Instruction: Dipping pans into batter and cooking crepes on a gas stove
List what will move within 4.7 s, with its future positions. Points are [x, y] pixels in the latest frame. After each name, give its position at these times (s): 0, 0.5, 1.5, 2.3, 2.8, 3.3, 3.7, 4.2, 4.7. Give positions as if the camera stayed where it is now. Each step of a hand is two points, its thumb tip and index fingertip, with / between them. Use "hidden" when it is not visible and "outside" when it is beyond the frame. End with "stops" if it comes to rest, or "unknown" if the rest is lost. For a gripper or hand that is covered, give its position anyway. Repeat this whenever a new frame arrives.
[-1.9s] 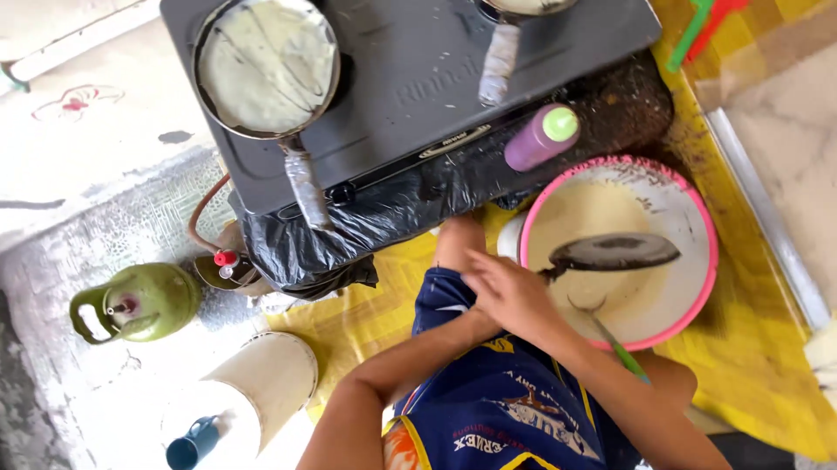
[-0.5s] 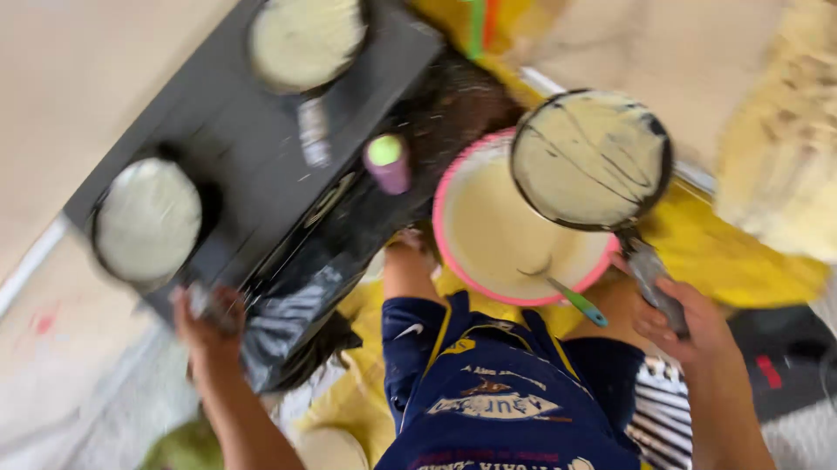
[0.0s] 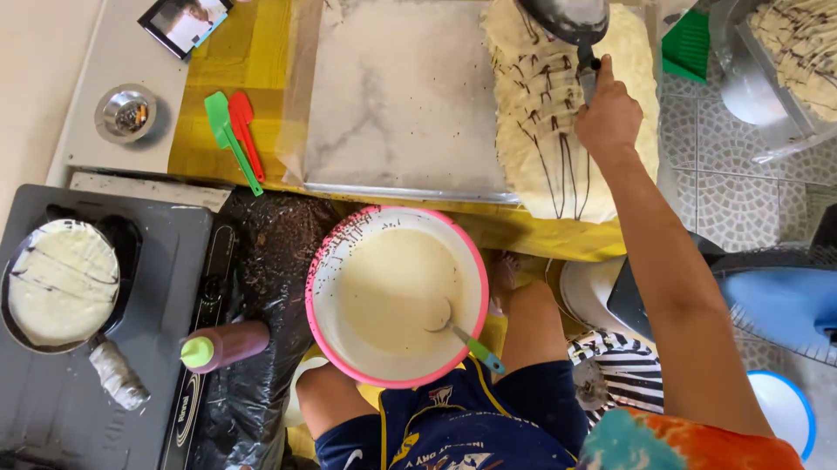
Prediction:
small black frying pan with wrapped handle: [565, 16] [533, 19] [262, 211] [272, 239] outside [326, 369] [389, 346] [273, 359] outside
purple squeeze bottle with green cap: [226, 345] [226, 345] [226, 345] [226, 345] [208, 361] [361, 394] [421, 379] [347, 333] [208, 377]
thin crepe with chocolate stripes: [479, 127] [544, 40] stops
right hand: [584, 108]/[611, 55] [615, 62]/[614, 8] [422, 205]/[432, 224] [532, 86]/[533, 82] [226, 402]/[222, 321] [387, 418]/[360, 360] [449, 402]/[430, 348] [341, 367]/[348, 290] [254, 386]/[252, 332]

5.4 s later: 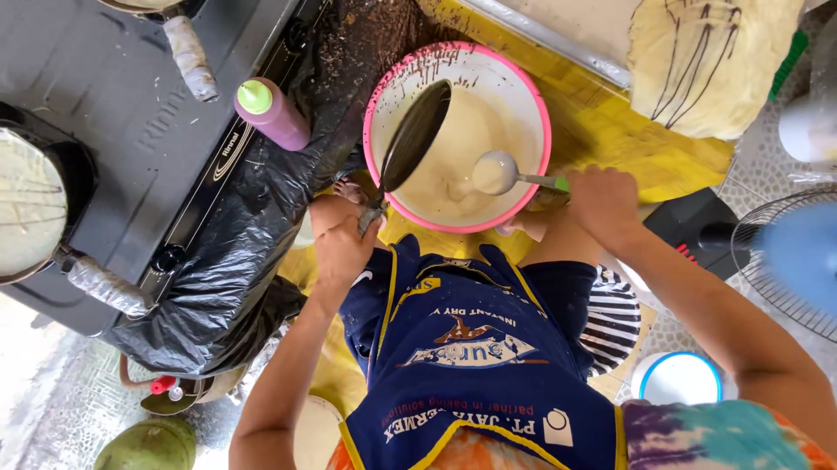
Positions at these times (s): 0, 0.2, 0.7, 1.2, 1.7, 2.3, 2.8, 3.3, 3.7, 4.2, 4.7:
small black frying pan with wrapped handle: [415, 136] [418, 132] [388, 112] [397, 97] [457, 147] [491, 134] [480, 116] [442, 122] [442, 93] [477, 105] [457, 116]
metal ladle with green handle: [526, 178] [520, 175] [478, 111] [469, 112] [491, 124] [513, 116] [558, 131] [540, 155] [502, 183] [499, 201] [489, 196]
left hand: [380, 223]/[354, 236] [384, 213]/[358, 228] [375, 191]/[377, 216] [411, 209]/[422, 224] [423, 197]/[419, 224] [437, 226]/[435, 247] [433, 218]/[430, 240] [405, 201]/[379, 219] [400, 208]/[376, 227] [392, 185]/[363, 191] [401, 194]/[378, 198]
right hand: [574, 199]/[576, 188] [585, 202]/[578, 182] [568, 163]/[543, 136] [570, 172]/[541, 144] [554, 182]/[552, 147] [578, 179]/[575, 147] [656, 206]/[629, 179] [584, 201]/[586, 184] [539, 215]/[541, 194] [531, 225]/[528, 222] [506, 190]/[515, 188]

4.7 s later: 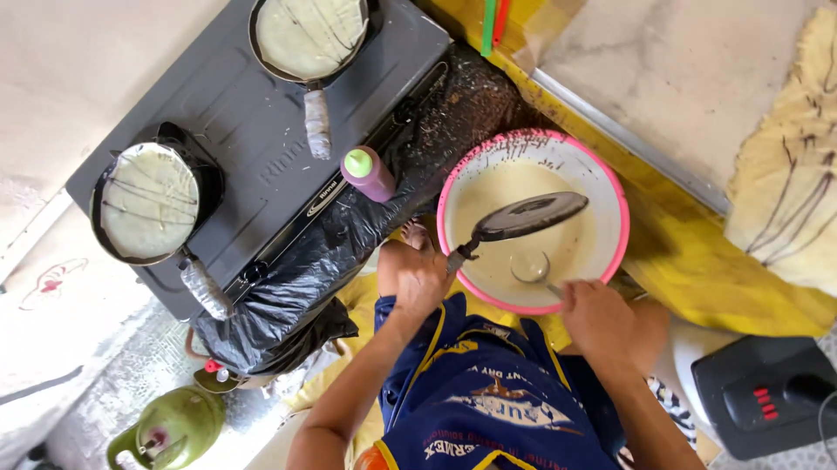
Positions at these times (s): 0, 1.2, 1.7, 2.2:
small black frying pan with wrapped handle: [530, 215] [303, 14] [328, 8] [328, 8]
small black frying pan with wrapped handle: [309, 31] [574, 50] outside outside
metal ladle with green handle: [547, 283] [565, 294] stops
thin crepe with chocolate stripes: [309, 30] [571, 50] outside hidden
left hand: [460, 267]/[439, 266] [312, 101]/[327, 127] unknown
right hand: [564, 291]/[574, 290] [606, 181]/[582, 172] outside outside

